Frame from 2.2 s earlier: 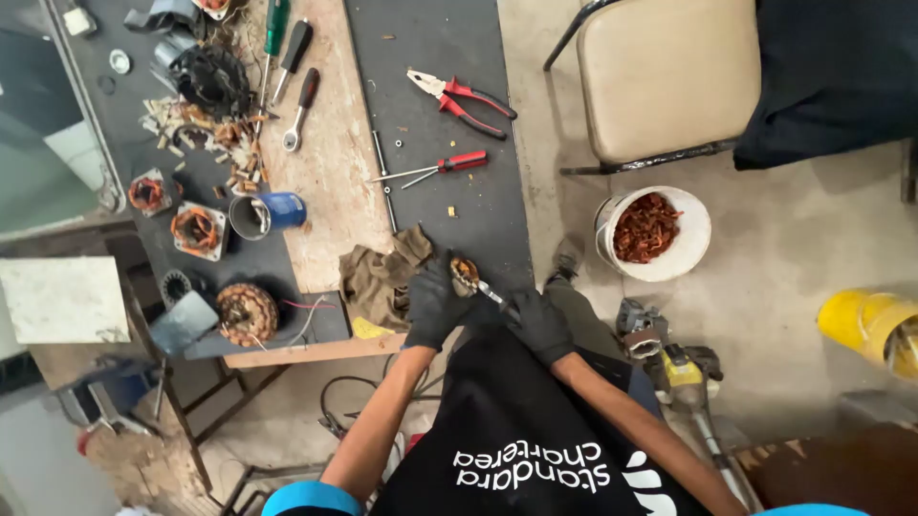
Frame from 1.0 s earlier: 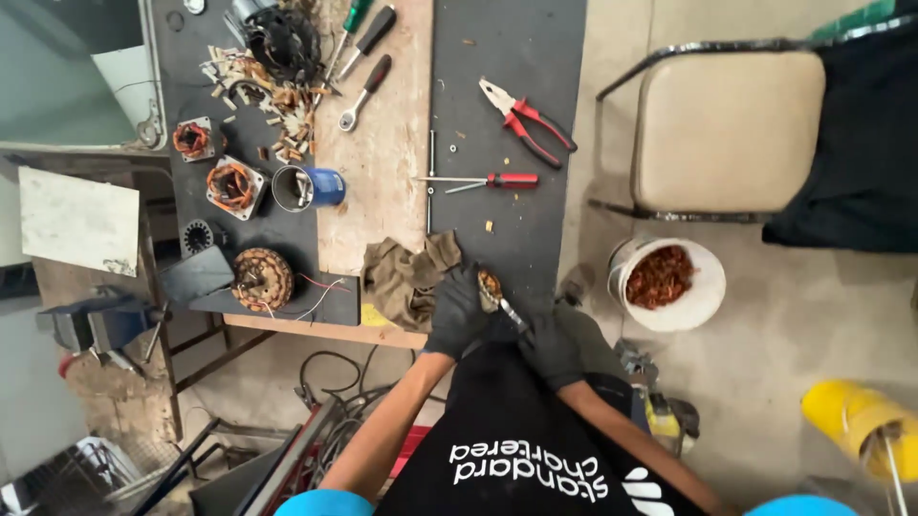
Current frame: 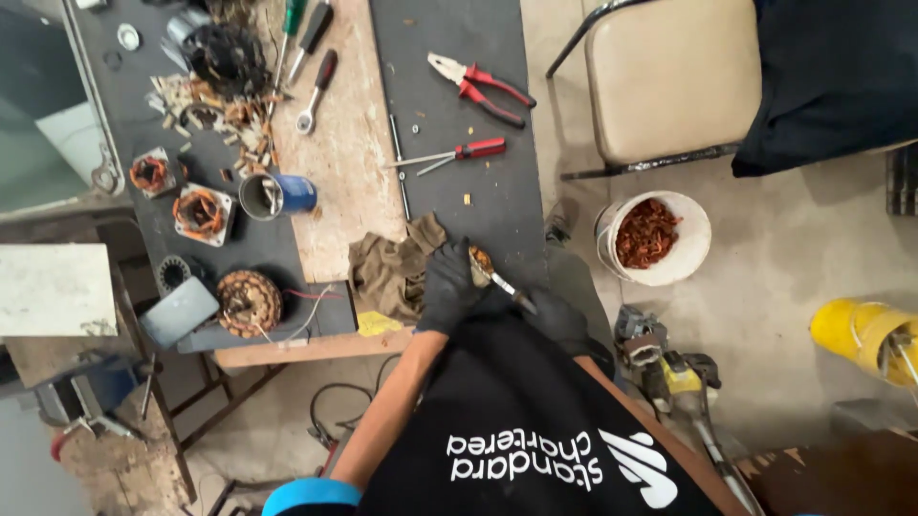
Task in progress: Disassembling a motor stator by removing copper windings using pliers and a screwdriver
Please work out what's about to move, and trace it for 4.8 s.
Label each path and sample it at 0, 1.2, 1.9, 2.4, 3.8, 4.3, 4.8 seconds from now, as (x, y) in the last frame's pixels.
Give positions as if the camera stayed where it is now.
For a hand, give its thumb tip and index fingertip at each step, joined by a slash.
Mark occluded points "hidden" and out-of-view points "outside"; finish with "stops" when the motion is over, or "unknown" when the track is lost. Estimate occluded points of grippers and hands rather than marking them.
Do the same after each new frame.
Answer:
left hand: (486, 278)/(464, 236) (482, 273)/(466, 242) (478, 269)/(470, 240) (490, 271)/(475, 234) (481, 278)/(465, 253) stops

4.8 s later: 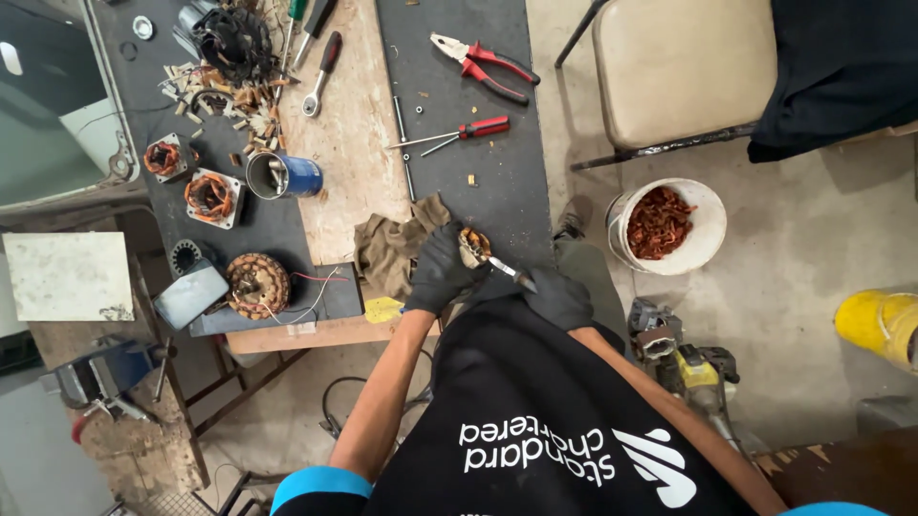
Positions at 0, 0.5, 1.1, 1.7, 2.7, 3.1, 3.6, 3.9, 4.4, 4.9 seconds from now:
square motor stator with copper windings: (473, 248) (471, 244) (468, 246) (455, 245) (453, 244) (455, 256) (460, 252) (459, 246) stops
left hand: (492, 264)/(467, 228) (499, 258)/(465, 218) (490, 265)/(461, 221) (473, 249)/(447, 219) (452, 226)/(440, 216) (449, 229)/(442, 231) (473, 235)/(451, 241) (482, 241)/(450, 242) (486, 262)/(454, 222) (483, 266)/(454, 223)
right hand: (524, 293)/(531, 281) (515, 284)/(526, 265) (512, 297)/(520, 267) (512, 288)/(518, 265) (512, 282)/(519, 264) (503, 259)/(532, 263) (515, 298)/(521, 283) (516, 287)/(523, 274) (512, 282)/(519, 267) (511, 289)/(515, 258)

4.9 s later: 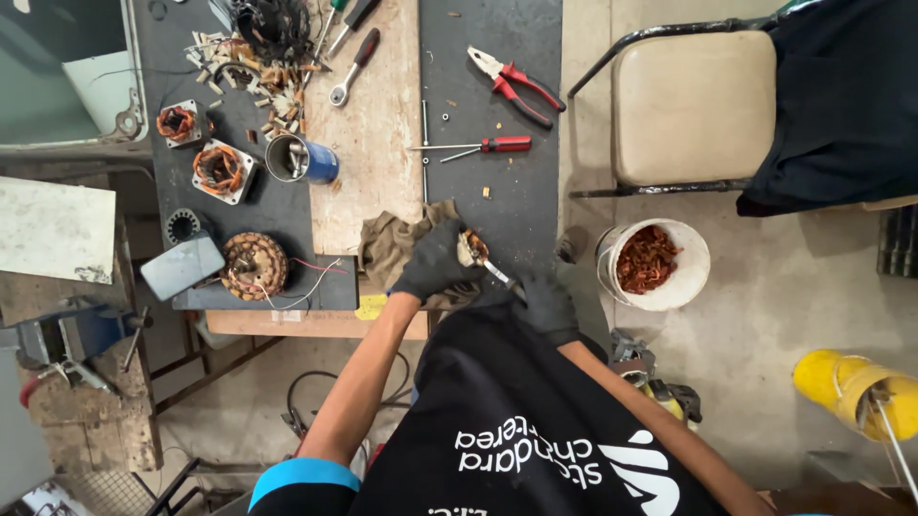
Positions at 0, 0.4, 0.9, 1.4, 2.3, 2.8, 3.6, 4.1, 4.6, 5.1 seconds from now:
square motor stator with copper windings: (470, 249) (464, 244) (466, 251) (468, 259) (470, 243) (467, 244) (475, 289) (458, 292) (427, 272) (418, 288)
dark-handled diagonal cutting pliers: (511, 285) (504, 290) (504, 292) (509, 290) (508, 287) (508, 293) (529, 308) (533, 319) (586, 328) (586, 290)
left hand: (487, 275)/(464, 228) (493, 233)/(459, 224) (481, 254)/(458, 233) (488, 258)/(457, 234) (467, 220)/(454, 205) (459, 222)/(452, 208) (496, 322)/(466, 253) (478, 304)/(443, 254) (457, 292)/(396, 235) (411, 298)/(401, 240)
right hand: (509, 302)/(517, 272) (508, 300)/(516, 278) (511, 297)/(516, 279) (511, 293)/(515, 288) (507, 292)/(523, 280) (511, 298)/(520, 279) (519, 329)/(523, 307) (530, 347)/(521, 284) (595, 371)/(576, 346) (583, 295)/(570, 289)

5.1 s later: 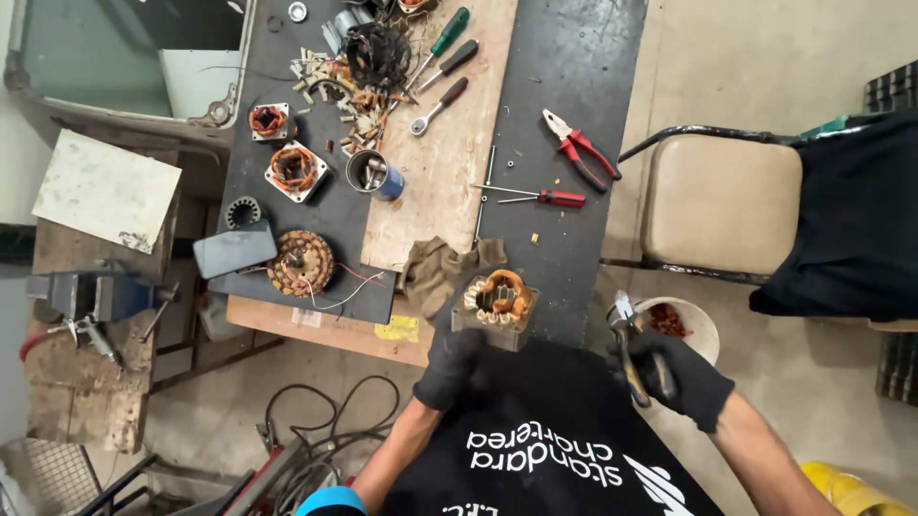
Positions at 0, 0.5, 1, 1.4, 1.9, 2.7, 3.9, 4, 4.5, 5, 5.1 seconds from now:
square motor stator with copper windings: (495, 308) (490, 288) (488, 276) (492, 278) (488, 280) (506, 292) (485, 295) (497, 307) (502, 326) (519, 333) (520, 334)
dark-handled diagonal cutting pliers: (634, 344) (607, 303) (576, 335) (582, 313) (560, 307) (571, 294) (571, 341) (577, 357) (635, 326) (624, 324) (625, 318)
left hand: (489, 316)/(485, 261) (455, 259)/(485, 266) (492, 284)/(479, 263) (508, 293)/(466, 261) (508, 275)/(465, 265) (524, 272)/(501, 274) (501, 334)/(465, 257) (524, 344)/(490, 271) (529, 368)/(488, 279) (547, 372)/(508, 281) (547, 372)/(509, 281)
right hand: (631, 349)/(618, 342) (613, 353)/(606, 297) (602, 371)/(590, 343) (631, 340)/(618, 327) (594, 327)/(594, 317) (610, 301)/(593, 313) (603, 366)/(576, 348) (613, 385)/(561, 358) (647, 342)/(633, 318) (688, 295)/(621, 304) (673, 300)/(631, 304)

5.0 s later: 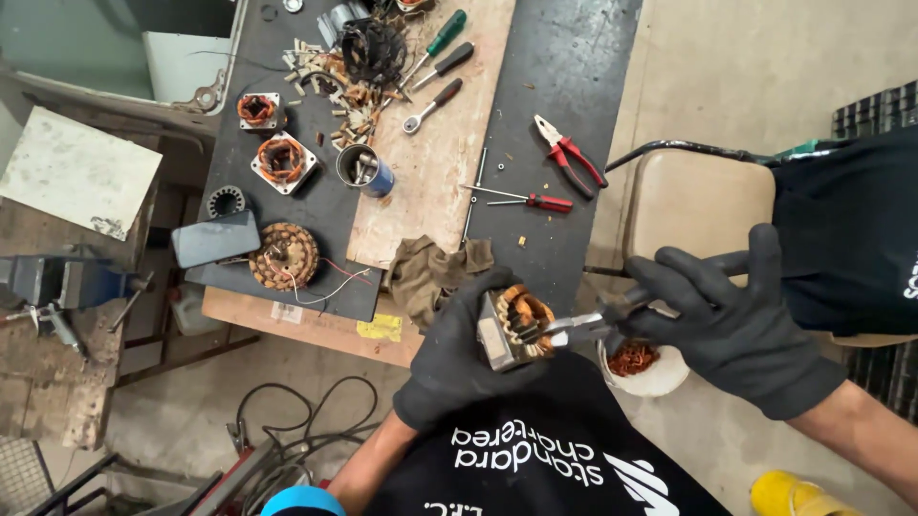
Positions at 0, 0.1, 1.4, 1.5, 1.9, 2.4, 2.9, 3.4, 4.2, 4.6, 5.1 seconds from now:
square motor stator with copper windings: (515, 327) (516, 328) (478, 322) (479, 323) (472, 299) (434, 291) (449, 314) (540, 312) (579, 323) (584, 332) (583, 338)
dark-handled diagonal cutting pliers: (617, 321) (618, 316) (615, 260) (601, 251) (526, 249) stops
short metal pin: (506, 202) (506, 202) (506, 202) (506, 202) (506, 202) (506, 202) (493, 202) (535, 237) (611, 301) (635, 329) (626, 327)
left hand: (541, 366)/(506, 275) (542, 366)/(507, 275) (499, 348)/(459, 281) (501, 341)/(460, 278) (491, 317)/(452, 266) (461, 297)/(418, 267) (469, 330)/(424, 291) (565, 334)/(534, 284) (591, 339)/(559, 304) (593, 360)/(586, 310) (597, 351)/(602, 320)
right hand: (679, 295)/(615, 301) (664, 299)/(624, 302) (626, 280)/(616, 260) (621, 277)/(612, 261) (514, 263)/(529, 232) (515, 206)/(521, 202) (504, 198)/(511, 196) (530, 197)/(536, 193) (588, 319)/(588, 320) (624, 341)/(625, 337) (606, 327)/(605, 329)

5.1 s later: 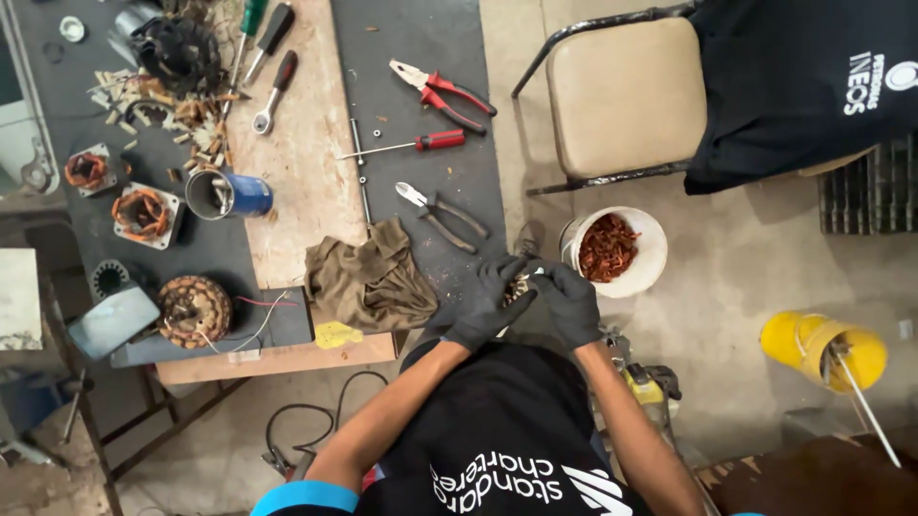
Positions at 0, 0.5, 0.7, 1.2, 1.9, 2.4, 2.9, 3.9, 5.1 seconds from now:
square motor stator with copper windings: (514, 288) (509, 282) (507, 280) hidden hidden hidden hidden hidden (522, 258)
red-handled combination pliers: (438, 93) (438, 93) (438, 93) (438, 93) (550, 196) (553, 307) (549, 303) (582, 326) (550, 285)
short metal pin: (532, 275) (521, 279) (517, 278) (512, 277) (518, 279) (518, 281) (518, 282) (520, 285) (514, 238)
left hand: (532, 295)/(526, 264) (522, 283)/(517, 277) (523, 287)/(516, 280) (521, 280)/(520, 268) (526, 282)/(524, 267) (523, 286)/(522, 270) (520, 282)/(517, 271) (525, 288)/(523, 271) (517, 259)/(520, 254)
right hand: (530, 270)/(530, 273) (519, 280)/(518, 269) (522, 281)/(515, 273) (491, 159)/(493, 123) (523, 237)/(557, 210) (531, 341)/(552, 325) (525, 339)/(553, 324) (553, 332)/(574, 337) (521, 305)/(530, 292)

